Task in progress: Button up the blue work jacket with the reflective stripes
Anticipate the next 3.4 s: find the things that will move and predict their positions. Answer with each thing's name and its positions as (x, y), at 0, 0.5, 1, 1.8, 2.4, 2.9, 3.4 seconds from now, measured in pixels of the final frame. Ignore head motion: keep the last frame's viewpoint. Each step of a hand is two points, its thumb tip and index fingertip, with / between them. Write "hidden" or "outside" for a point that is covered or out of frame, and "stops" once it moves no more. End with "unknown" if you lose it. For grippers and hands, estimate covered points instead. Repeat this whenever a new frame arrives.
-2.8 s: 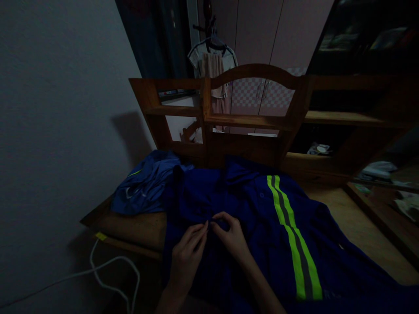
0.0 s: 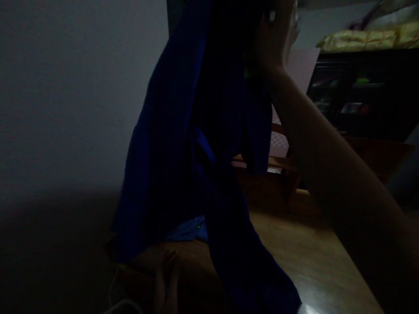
dark blue work jacket with reflective stripes: hidden (192, 165) (197, 210) stops
left hand: (177, 270)/(175, 257) (174, 272)/(170, 255) (197, 226)/(183, 210) (233, 248)/(228, 244) (242, 261)/(234, 264) (240, 257)/(238, 263) (240, 240)/(235, 231)

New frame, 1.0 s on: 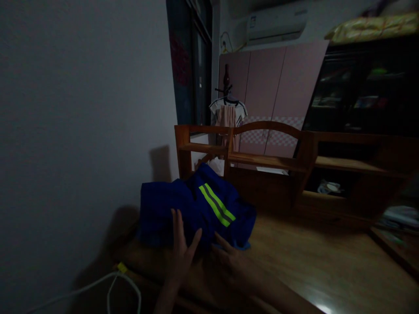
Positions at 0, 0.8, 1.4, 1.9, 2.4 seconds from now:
left hand: (194, 230)/(181, 213) (232, 254)/(228, 249) (241, 268)/(233, 271) (239, 264)/(237, 270) (239, 246)/(234, 236)

